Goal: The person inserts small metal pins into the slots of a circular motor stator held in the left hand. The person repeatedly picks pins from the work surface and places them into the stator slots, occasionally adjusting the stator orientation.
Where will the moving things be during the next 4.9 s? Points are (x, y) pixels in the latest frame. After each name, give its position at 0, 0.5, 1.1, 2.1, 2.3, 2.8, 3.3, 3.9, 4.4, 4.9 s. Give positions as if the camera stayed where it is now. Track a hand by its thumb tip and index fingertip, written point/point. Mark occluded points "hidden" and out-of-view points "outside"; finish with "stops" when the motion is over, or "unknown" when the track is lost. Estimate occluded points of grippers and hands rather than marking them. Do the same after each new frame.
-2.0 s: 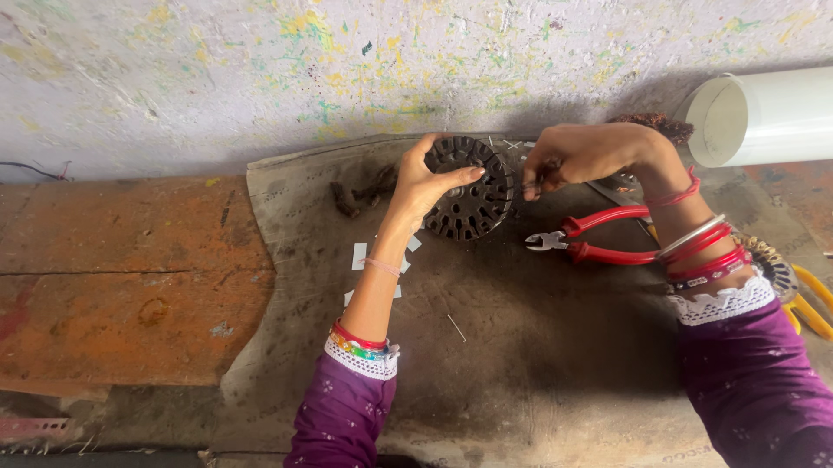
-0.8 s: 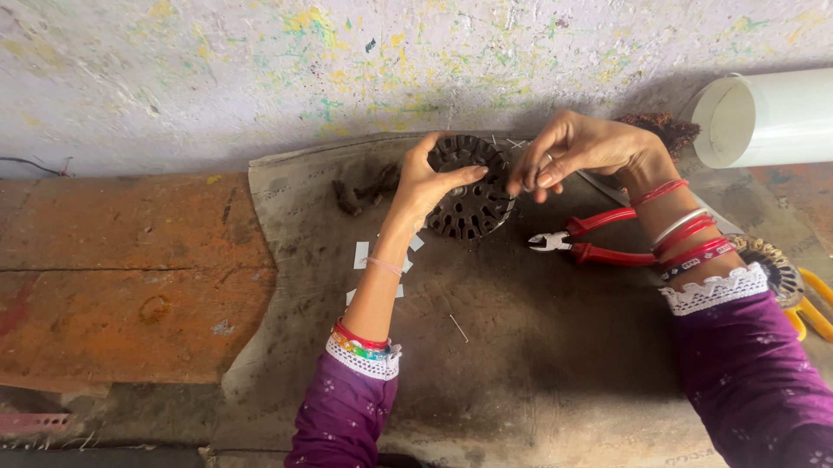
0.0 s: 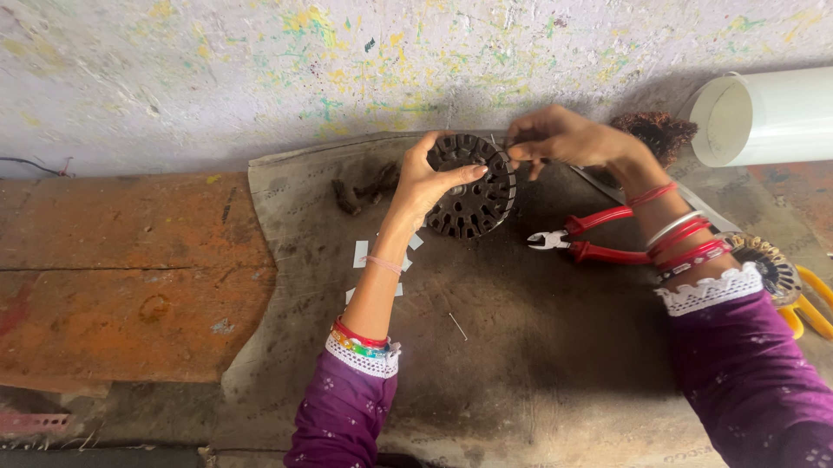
thin silvery wire piece: hidden hidden hidden hidden hidden (483, 125) (466, 133) (471, 124) (448, 121) hidden
left hand: (486, 174)/(463, 139) (484, 172)/(456, 133) (481, 170)/(457, 132) (470, 145)/(433, 105) (474, 138)/(445, 106) (465, 134)/(460, 136) (473, 137)/(467, 142) (472, 134)/(463, 141) (452, 128)/(445, 132) (460, 146)/(458, 147)
right hand: (511, 150)/(510, 159) (542, 151)/(536, 158) (522, 127)/(540, 106) (529, 103)/(499, 50) (504, 155)/(453, 100) (477, 137)/(467, 127) (484, 136)/(473, 126) (486, 119)/(495, 89) (496, 151)/(481, 91) (473, 163)/(454, 132)

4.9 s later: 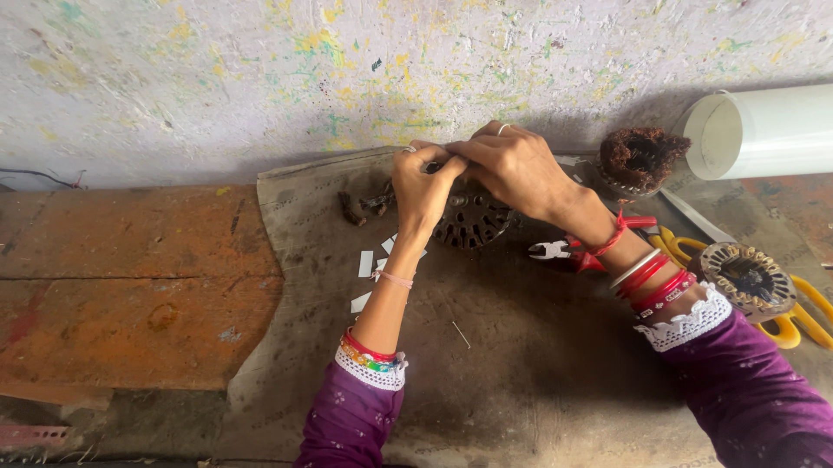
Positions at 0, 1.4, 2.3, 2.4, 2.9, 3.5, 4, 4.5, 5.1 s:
thin silvery wire piece: hidden (487, 131) (488, 150) (491, 149) (486, 148) (470, 146) (482, 147) hidden hidden
left hand: (462, 158)/(460, 159) (476, 160)/(471, 140) (485, 152)/(483, 148) (492, 159)/(482, 146) (475, 155)/(473, 145) (465, 147)/(473, 154) (480, 161)/(473, 154) (479, 154)/(474, 162) (477, 160)/(462, 151)
right hand: (474, 174)/(455, 145) (491, 144)/(489, 124) (491, 138)/(483, 122) (493, 133)/(487, 119) (496, 159)/(482, 112) (485, 154)/(473, 115) (490, 137)/(483, 112) (490, 173)/(475, 144) (547, 182)/(542, 183)

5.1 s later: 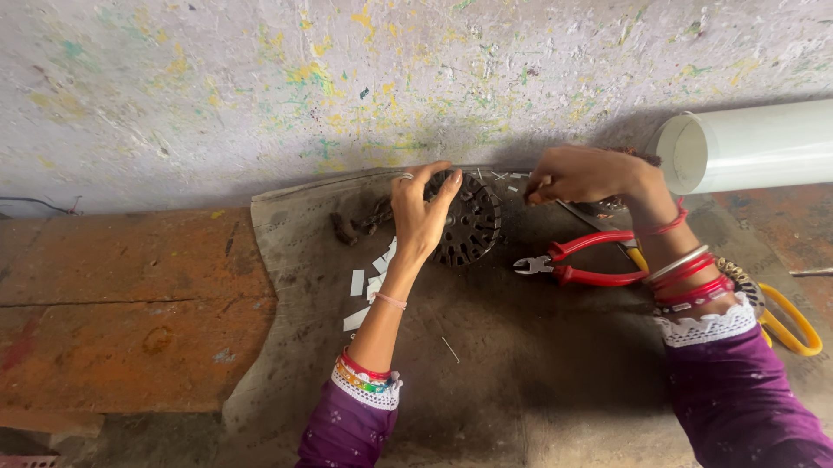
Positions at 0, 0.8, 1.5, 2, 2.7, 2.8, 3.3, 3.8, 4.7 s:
left hand: (463, 179)/(449, 171) (482, 208)/(486, 205) (473, 203)/(468, 169) stops
right hand: (530, 199)/(526, 200) (510, 186)/(503, 195) (519, 184)/(507, 176) (506, 196)/(503, 205) (504, 140)/(497, 151) (507, 146)/(503, 161) (501, 140)/(493, 145) (508, 212)/(505, 203) (512, 172)/(513, 179)

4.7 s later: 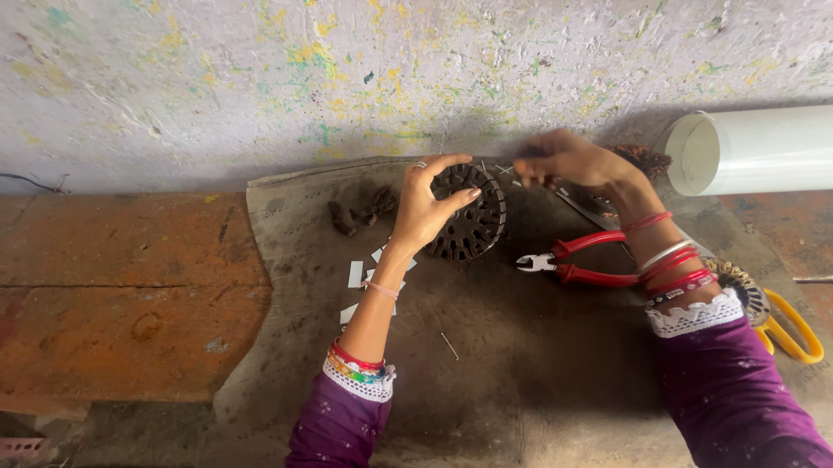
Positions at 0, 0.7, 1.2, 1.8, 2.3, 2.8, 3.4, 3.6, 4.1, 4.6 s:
right hand: (518, 168)/(518, 174) (519, 167)/(502, 155) (536, 184)/(532, 176) (512, 167)/(500, 154) (528, 190)/(557, 176) (511, 149)/(500, 156) (518, 178)/(527, 169) (505, 169)/(520, 162) (542, 211)/(559, 213) (532, 180)/(530, 187)

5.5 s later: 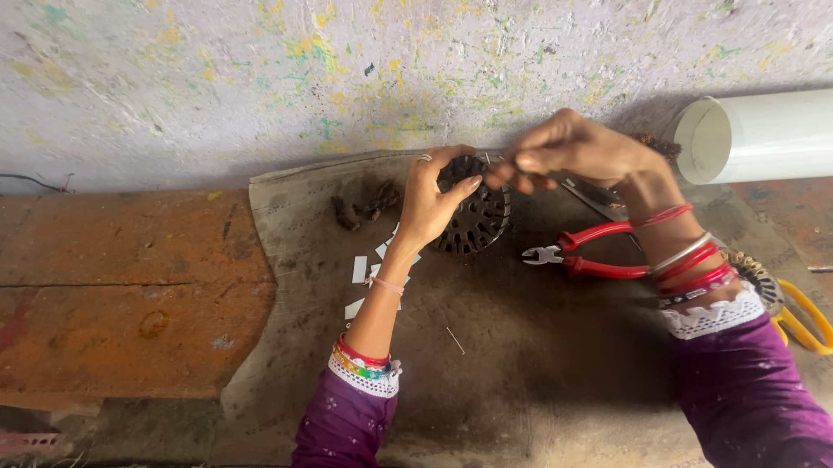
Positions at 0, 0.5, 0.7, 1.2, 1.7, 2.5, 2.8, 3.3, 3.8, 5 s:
right hand: (521, 162)/(512, 176) (519, 186)/(519, 178) (515, 198)/(530, 196) (557, 152)/(567, 148) (549, 129)/(523, 99) (522, 177)/(541, 174) (533, 209)/(551, 223) (548, 182)/(567, 188) (518, 161)/(505, 149) (513, 191)/(517, 199)

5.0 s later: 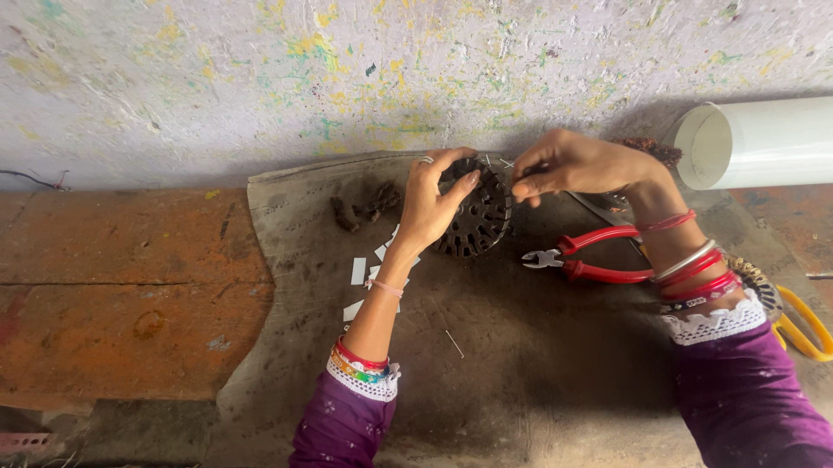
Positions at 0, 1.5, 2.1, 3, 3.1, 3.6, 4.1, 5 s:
right hand: (516, 195)/(519, 204) (525, 175)/(516, 167) (506, 184)/(496, 179) (517, 157)/(512, 161) (517, 180)/(515, 187) (495, 171)/(492, 178) (519, 179)/(520, 188) (527, 189)/(527, 181)

